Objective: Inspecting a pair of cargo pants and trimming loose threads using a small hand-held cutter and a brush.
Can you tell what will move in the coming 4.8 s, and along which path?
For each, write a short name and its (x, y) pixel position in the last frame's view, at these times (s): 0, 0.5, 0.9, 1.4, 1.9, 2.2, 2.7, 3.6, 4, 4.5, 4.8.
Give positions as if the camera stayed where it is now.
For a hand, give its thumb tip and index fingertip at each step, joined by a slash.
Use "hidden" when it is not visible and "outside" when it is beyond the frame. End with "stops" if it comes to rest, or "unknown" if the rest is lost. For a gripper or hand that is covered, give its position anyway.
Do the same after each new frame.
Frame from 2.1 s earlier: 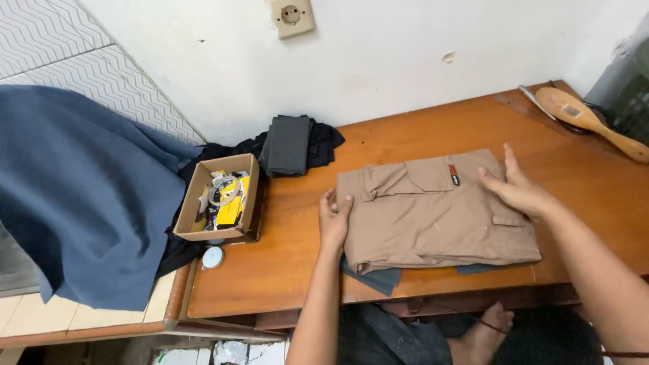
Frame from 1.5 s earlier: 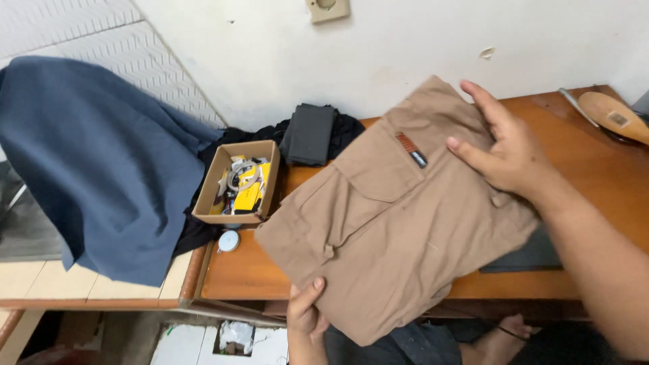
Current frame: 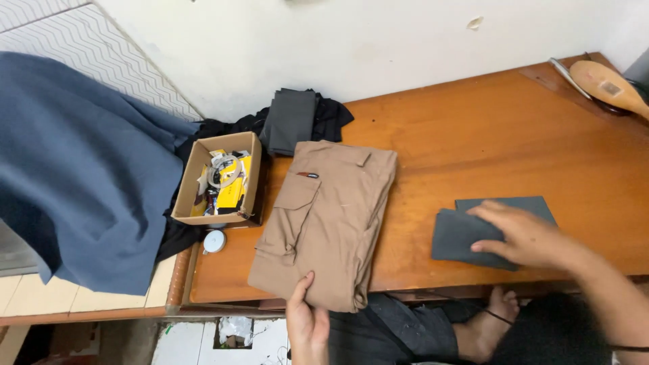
tan cargo pants: (327, 223) (357, 229) (384, 234) (416, 240) (451, 235) (454, 230) (460, 221) (476, 218) (470, 212) (482, 210) (478, 215)
folded dark gray fabric pieces: (485, 233) (475, 204) (273, 107) (288, 118) stops
wooden clothes brush: (612, 89) (612, 89) (612, 89) (612, 89) (612, 89) (612, 89) (602, 89) (554, 127) (503, 150) (463, 207) (460, 310)
right hand: (474, 249)/(468, 216) (481, 207)/(479, 198) (309, 151)/(313, 116) (454, 189)/(474, 160) unknown

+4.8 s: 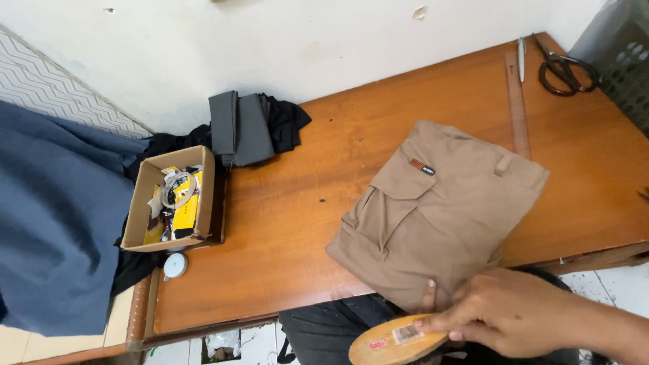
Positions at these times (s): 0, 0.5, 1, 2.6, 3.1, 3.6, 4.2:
tan cargo pants: (438, 213) (446, 212) (449, 210) (451, 269) (443, 256) (445, 263) (445, 268)
wooden clothes brush: (406, 337) outside (393, 328) (468, 131) (460, 140) stops
small thread snips: (645, 195) (645, 195) (645, 195) (645, 195) hidden hidden (438, 284)
left hand: (442, 329)/(431, 289) (442, 333)/(436, 316) (459, 335)/(441, 289) (397, 259)/(374, 235) (412, 281)/(401, 250) (427, 294)/(408, 250) (429, 300)/(406, 251)
right hand: (442, 311)/(404, 315) (414, 315)/(407, 304) (443, 332)/(411, 318) (493, 155)/(478, 137) unknown

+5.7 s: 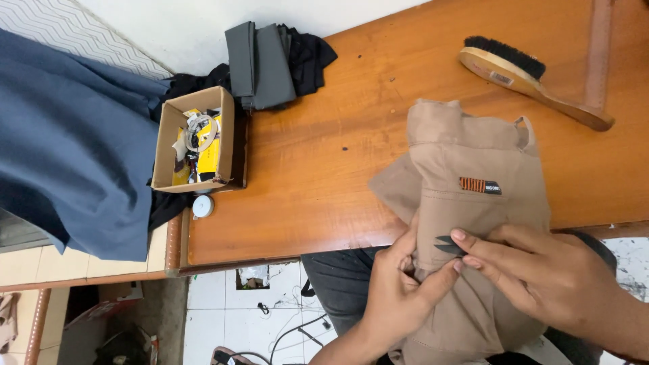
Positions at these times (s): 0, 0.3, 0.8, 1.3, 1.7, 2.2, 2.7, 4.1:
tan cargo pants: (479, 225) (479, 226) (476, 226) (475, 227) (476, 227) (475, 229) (474, 229) (430, 222)
small thread snips: (456, 246) (455, 248) (456, 258) (455, 262) (453, 265) (448, 264) (442, 264) (536, 156)
left hand: (461, 260)/(455, 230) (459, 262)/(448, 212) (452, 266)/(440, 205) (447, 270)/(420, 201) (450, 271)/(423, 201) (448, 271)/(418, 201) (447, 269)/(410, 203) (374, 145)/(373, 135)
right hand: (475, 262)/(456, 234) (478, 263)/(458, 240) (477, 272)/(456, 245) (468, 274)/(446, 253) (474, 277)/(454, 255) (470, 280)/(448, 255) (473, 281)/(446, 260) (495, 152)/(520, 163)

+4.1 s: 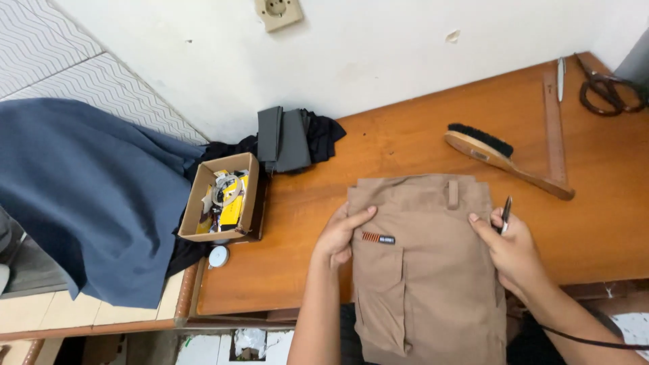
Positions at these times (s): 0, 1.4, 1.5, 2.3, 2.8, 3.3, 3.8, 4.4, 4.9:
tan cargo pants: (426, 272) (419, 214) stops
small thread snips: (505, 216) (456, 142) (440, 138) (438, 153) (442, 146) (433, 152) (434, 150) (430, 154) (428, 156)
left hand: (377, 204)/(376, 197) (420, 162)/(412, 153) (416, 163)/(412, 152) (412, 167)/(411, 156) (411, 165)/(413, 160) (413, 161)/(414, 158) (413, 167)/(412, 157) (407, 160)/(410, 158) (407, 160)/(411, 158)
right hand: (475, 213)/(496, 222) (433, 151)/(457, 154) (421, 151)/(446, 145) (419, 156)/(438, 159) (421, 151)/(440, 158) (410, 156)/(411, 151) (418, 149)/(416, 154) (418, 160)/(418, 149) (415, 161)/(414, 154)

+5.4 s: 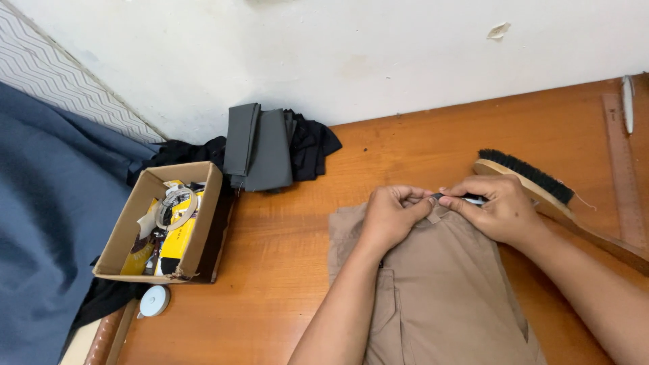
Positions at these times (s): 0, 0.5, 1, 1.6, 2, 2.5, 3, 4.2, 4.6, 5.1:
tan cargo pants: (438, 285) (439, 285) (438, 284) (439, 283) (433, 286) (435, 287) (437, 289) (424, 277) stops
small thread snips: (462, 199) (474, 197) (457, 229) (489, 181) (483, 190) (476, 201) (486, 202) (455, 260) stops
left hand: (433, 200)/(435, 198) (433, 198)/(434, 196) (438, 197)/(432, 197) (420, 198)/(429, 187) (417, 230)/(414, 203) (416, 223)/(411, 207) (415, 205)/(416, 207) (416, 205)/(409, 191) (418, 206)/(413, 194) (418, 206)/(412, 196)
right hand: (441, 201)/(442, 195) (448, 208)/(452, 187) (447, 219)/(436, 222) (472, 181)/(471, 193) (438, 214)/(443, 185) (442, 208)/(447, 204) (448, 202)/(453, 196) (433, 233)/(442, 225) stops

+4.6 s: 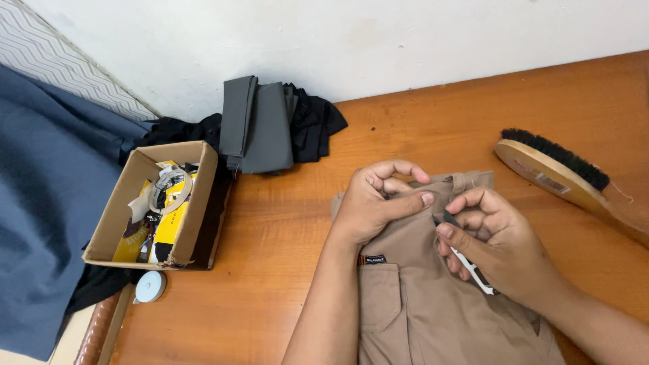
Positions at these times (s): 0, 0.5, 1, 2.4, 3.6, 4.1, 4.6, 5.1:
small thread snips: (467, 259) (466, 258) (467, 257) (479, 242) (484, 205) (443, 208) (426, 211) (479, 217)
left hand: (431, 198)/(425, 183) (431, 198)/(425, 186) (430, 198)/(426, 185) (431, 197)/(426, 192) (421, 195)/(419, 190) (421, 194)/(420, 187) (423, 197)/(423, 187) (364, 155)/(384, 177)
right hand: (443, 226)/(454, 216) (444, 227)/(454, 215) (443, 225)/(453, 215) (465, 210)/(480, 200) (495, 200)/(492, 189) (437, 222)/(436, 201) (433, 221)/(431, 211) (448, 208)/(445, 202)

